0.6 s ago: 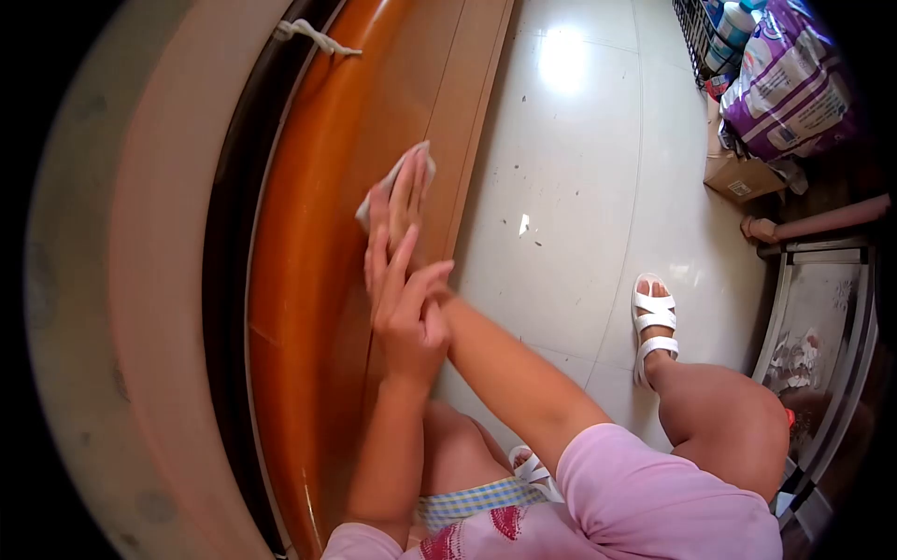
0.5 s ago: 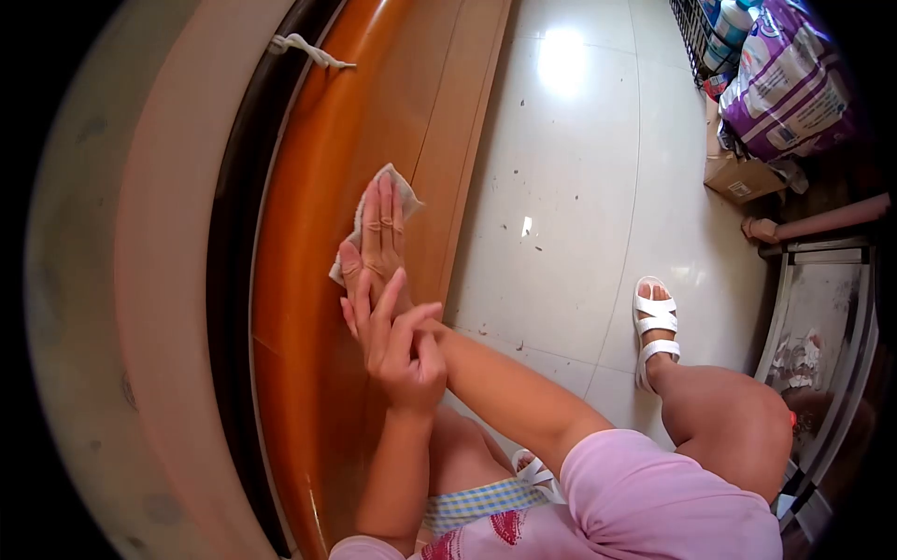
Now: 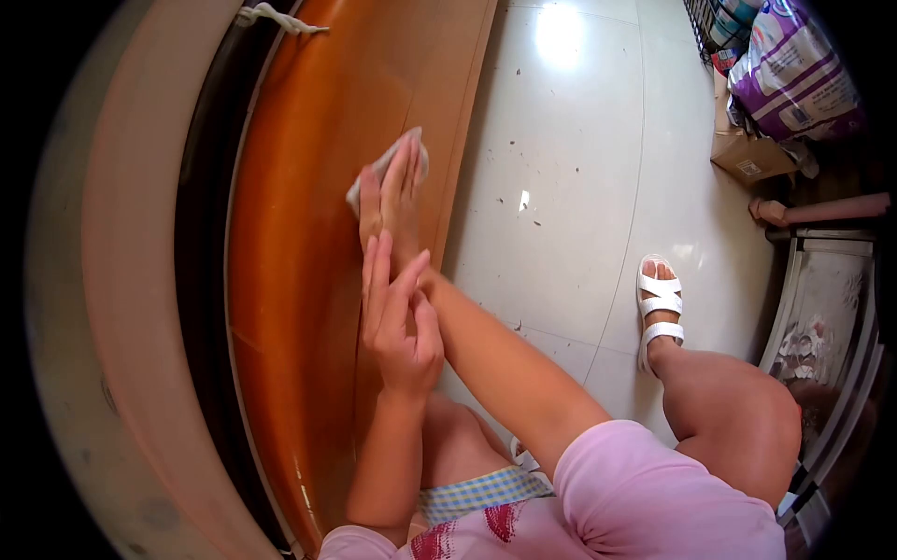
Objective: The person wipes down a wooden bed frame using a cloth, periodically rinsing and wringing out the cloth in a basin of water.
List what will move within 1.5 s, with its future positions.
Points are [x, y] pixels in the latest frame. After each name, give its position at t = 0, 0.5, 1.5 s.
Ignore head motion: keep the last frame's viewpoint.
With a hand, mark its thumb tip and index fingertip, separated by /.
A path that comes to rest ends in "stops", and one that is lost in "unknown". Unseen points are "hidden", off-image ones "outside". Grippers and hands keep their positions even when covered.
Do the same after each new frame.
white cleaning cloth: [388, 169] [426, 175] [435, 178]
left hand: [407, 305]/[425, 259] [442, 286]/[432, 249] [445, 270]/[430, 240]
right hand: [362, 173]/[409, 139] [408, 174]/[439, 149] [417, 181]/[444, 150]

